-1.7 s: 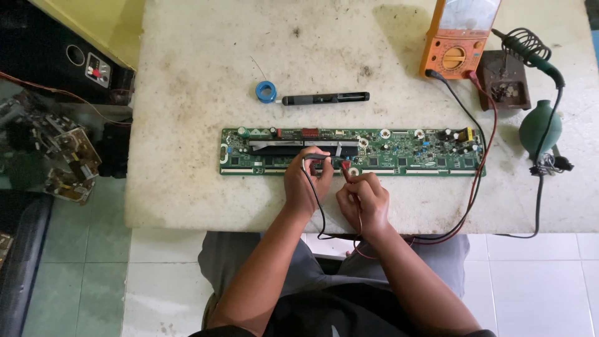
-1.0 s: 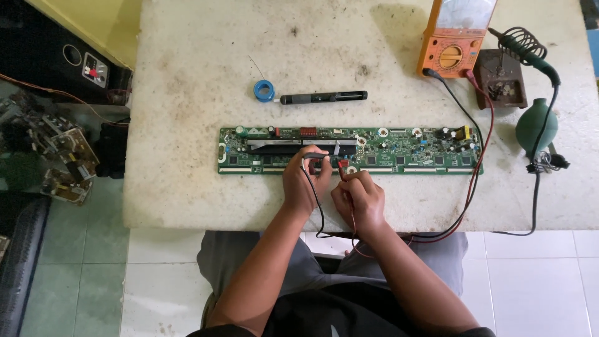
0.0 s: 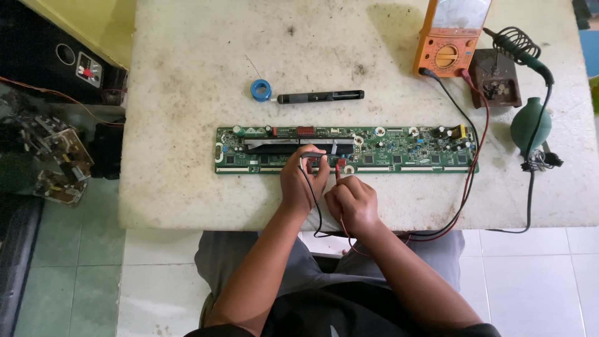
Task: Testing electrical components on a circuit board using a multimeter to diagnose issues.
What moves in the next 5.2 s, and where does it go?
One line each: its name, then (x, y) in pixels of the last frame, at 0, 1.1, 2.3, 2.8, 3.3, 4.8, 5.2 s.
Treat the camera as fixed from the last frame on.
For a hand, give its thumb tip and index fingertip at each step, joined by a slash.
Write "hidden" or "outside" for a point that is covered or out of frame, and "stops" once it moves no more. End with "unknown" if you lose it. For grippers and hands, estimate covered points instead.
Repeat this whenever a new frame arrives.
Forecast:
right hand: (340, 190)/(336, 198) (338, 186)/(335, 188) (335, 184)/(329, 182) stops

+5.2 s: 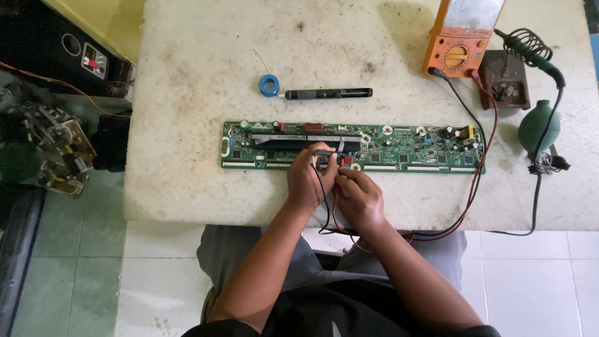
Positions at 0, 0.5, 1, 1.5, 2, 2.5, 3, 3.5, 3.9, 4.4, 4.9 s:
black multimeter probe: (323, 153) (323, 152) (324, 153) (323, 153) (323, 152) (322, 153) (324, 154) (325, 155) (333, 162) (358, 176) (355, 179)
red multimeter probe: (339, 173) (339, 173) (341, 173) (345, 172) (404, 157) (393, 160) stops
left hand: (336, 157)/(332, 151) (336, 156)/(332, 150) (336, 157)/(332, 151) (336, 156)/(330, 150) (334, 156)/(328, 151) (334, 156)/(330, 151) (335, 157)/(331, 151) (336, 158)/(331, 152) (347, 159)/(343, 156) (367, 164)/(364, 168) (368, 165)/(369, 162)
right hand: (340, 180)/(335, 180) (341, 182)/(335, 180) (339, 180)/(337, 179) (349, 177)/(344, 180) (408, 161)/(411, 162) (399, 165)/(400, 165) stops

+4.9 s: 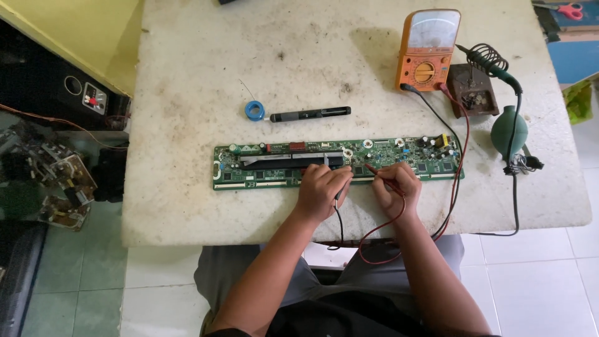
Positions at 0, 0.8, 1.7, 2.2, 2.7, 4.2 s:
black multimeter probe: (340, 192) (339, 189) (340, 187) (341, 187) (337, 182) (342, 179)
left hand: (351, 177)/(351, 174) (352, 177)/(351, 172) (351, 177)/(351, 172) (351, 176)/(352, 172) (348, 175)/(345, 170) (352, 167)/(355, 162)

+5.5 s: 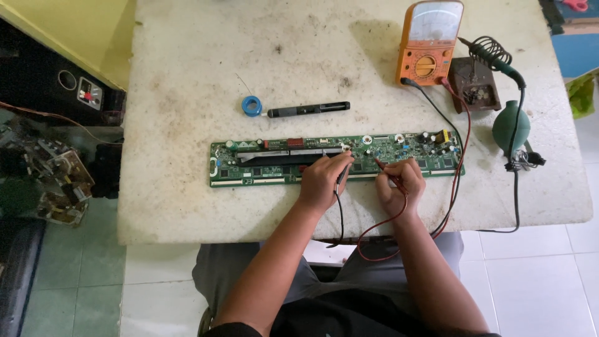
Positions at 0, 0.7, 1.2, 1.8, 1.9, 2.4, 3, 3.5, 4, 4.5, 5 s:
black multimeter probe: (341, 176) (336, 163) (283, 138) (290, 138) stops
left hand: (350, 163)/(353, 159) (350, 160)/(341, 153) (295, 141)/(277, 128) (306, 140)/(289, 129) stops

